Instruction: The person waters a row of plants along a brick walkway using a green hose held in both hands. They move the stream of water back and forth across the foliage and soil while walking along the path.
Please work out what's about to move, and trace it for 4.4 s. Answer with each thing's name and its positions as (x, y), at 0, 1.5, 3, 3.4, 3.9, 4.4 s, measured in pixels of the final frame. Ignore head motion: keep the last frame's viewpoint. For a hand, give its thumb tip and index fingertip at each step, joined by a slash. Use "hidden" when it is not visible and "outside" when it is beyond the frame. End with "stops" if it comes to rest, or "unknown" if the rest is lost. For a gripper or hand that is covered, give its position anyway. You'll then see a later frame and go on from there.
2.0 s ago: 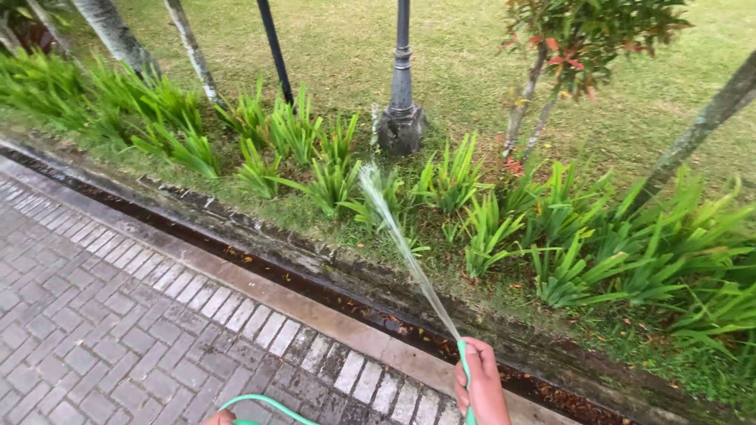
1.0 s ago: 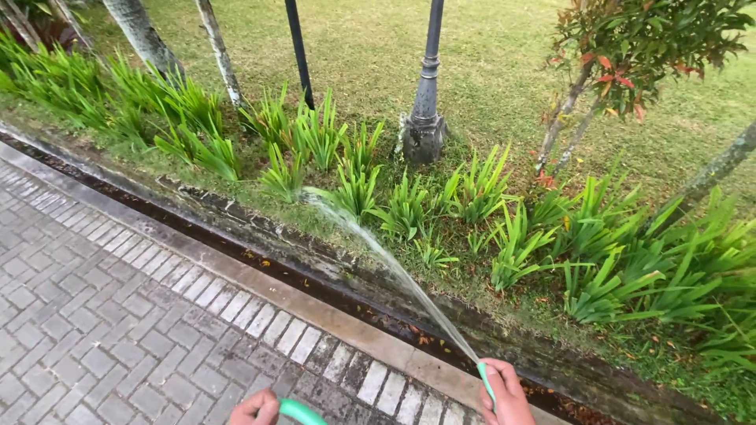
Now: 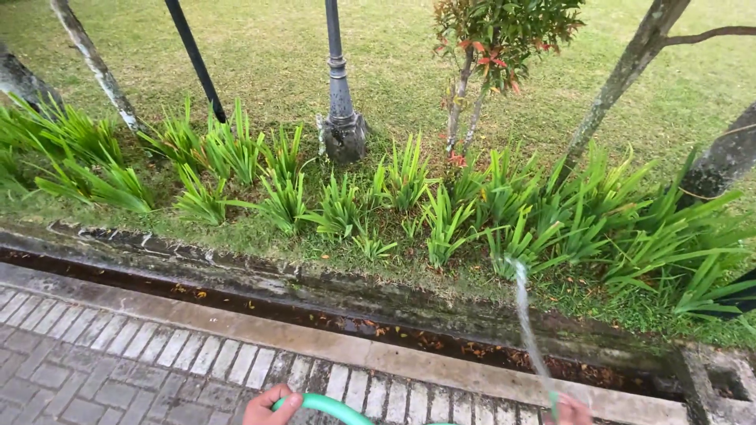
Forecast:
green garden hose: (343, 412) (283, 421) outside outside outside (286, 419)
left hand: (298, 398)/(291, 408) (232, 412)/outside outside outside outside (225, 395)/(225, 410)
right hand: (539, 405)/(555, 388) (446, 314)/(442, 311) (333, 285)/(331, 283) (304, 284)/(302, 282) (350, 320)/(348, 320) (452, 364)/(450, 361)

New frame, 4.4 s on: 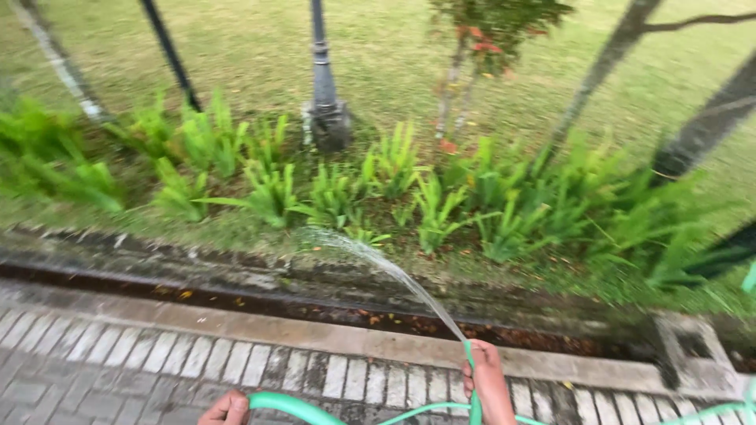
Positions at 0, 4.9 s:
green garden hose: (314, 414) (77, 339)
left hand: (246, 396)/(247, 411) outside
right hand: (474, 347)/(470, 345) (279, 287)/(280, 286)

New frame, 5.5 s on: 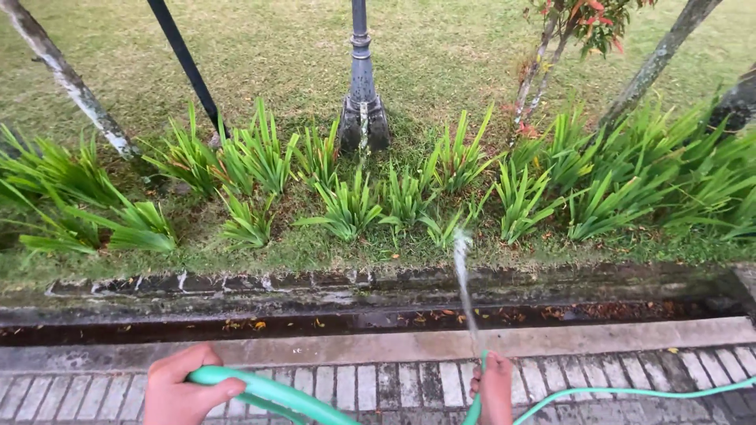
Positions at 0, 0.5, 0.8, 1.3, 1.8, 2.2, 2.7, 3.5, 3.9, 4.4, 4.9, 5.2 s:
green garden hose: (321, 412) outside outside outside outside outside outside outside outside outside outside outside
left hand: (239, 383)/(216, 379) outside outside outside outside outside outside outside outside (43, 423)/outside outside outside
right hand: (491, 356)/(489, 354) (337, 355)/(338, 357) (307, 349)/(309, 346) (312, 325)/(314, 325) (288, 300)/(290, 298) (248, 300)/(253, 298) (228, 327)/(231, 325) (390, 363)/(390, 358) (478, 396)/(472, 391) (331, 351)/(332, 347) (127, 318)/(133, 319) (90, 302)/(96, 303)

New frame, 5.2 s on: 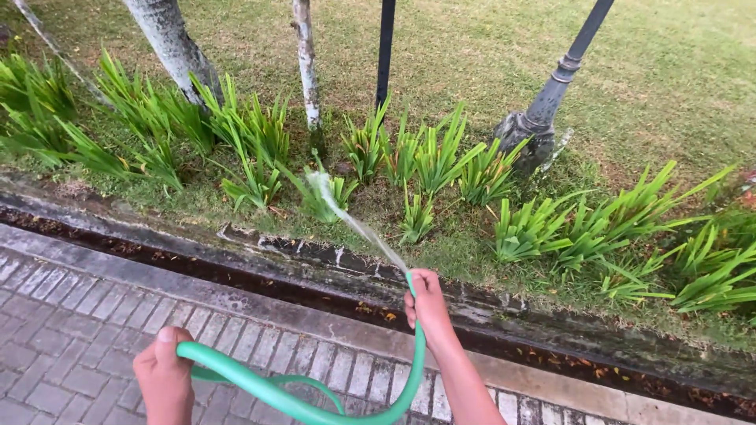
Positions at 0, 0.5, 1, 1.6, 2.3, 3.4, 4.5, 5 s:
green garden hose: (317, 416) (299, 415) (332, 418) (297, 419) (342, 424) outside outside outside
left hand: (169, 331)/(192, 349) (192, 335)/(214, 356) (234, 320)/(251, 341) (206, 341)/(227, 364) (235, 336)/(249, 361) (243, 335)/(259, 359) (208, 345)/(231, 371) (207, 345)/(230, 374)
right hand: (414, 276)/(409, 277) (411, 272)/(405, 271) (451, 290)/(445, 289) (409, 278)/(405, 278) (427, 316)/(424, 314) (436, 285)/(432, 283) (361, 276)/(357, 277) (350, 278)/(346, 278)

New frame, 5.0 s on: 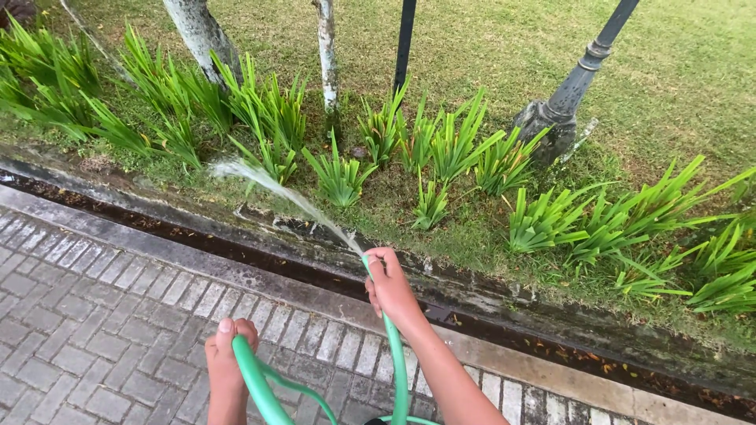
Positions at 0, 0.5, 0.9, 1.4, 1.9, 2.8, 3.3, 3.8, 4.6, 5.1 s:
green garden hose: (274, 413) (299, 409) (387, 406) (382, 401) (319, 395) (285, 401) (308, 395) (298, 397) (307, 410) (379, 412)
left hand: (227, 318)/(249, 347) (233, 321)/(254, 346) (294, 313)/(299, 334) (314, 322)/(315, 340) (258, 329)/(271, 350) (220, 335)/(236, 354) (247, 315)/(259, 338) (241, 318)/(253, 340) (229, 323)/(243, 343) (285, 304)/(288, 329)
right hand: (369, 259)/(365, 260) (416, 274)/(412, 273) (544, 333)/(542, 331) (558, 337)/(554, 334) (489, 290)/(482, 287) (438, 291)/(433, 289) (443, 304)/(438, 302) (427, 302)/(421, 302) (422, 292)/(416, 293) (492, 324)/(487, 321)

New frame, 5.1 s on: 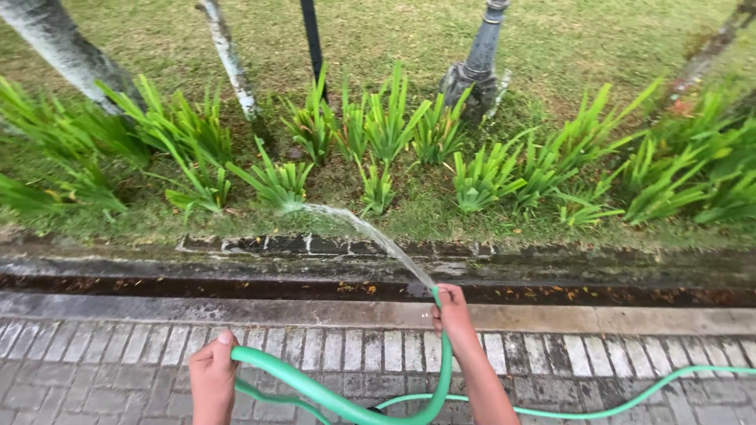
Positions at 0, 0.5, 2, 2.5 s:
green garden hose: (348, 410) (366, 404) (463, 399) (516, 379)
left hand: (226, 335)/(237, 359) (260, 315)/(263, 344) (363, 312)/(366, 335) (423, 284)/(423, 305)
right hand: (439, 291)/(435, 289) (463, 296)/(461, 296) (578, 310)/(571, 310) (645, 315)/(636, 315)

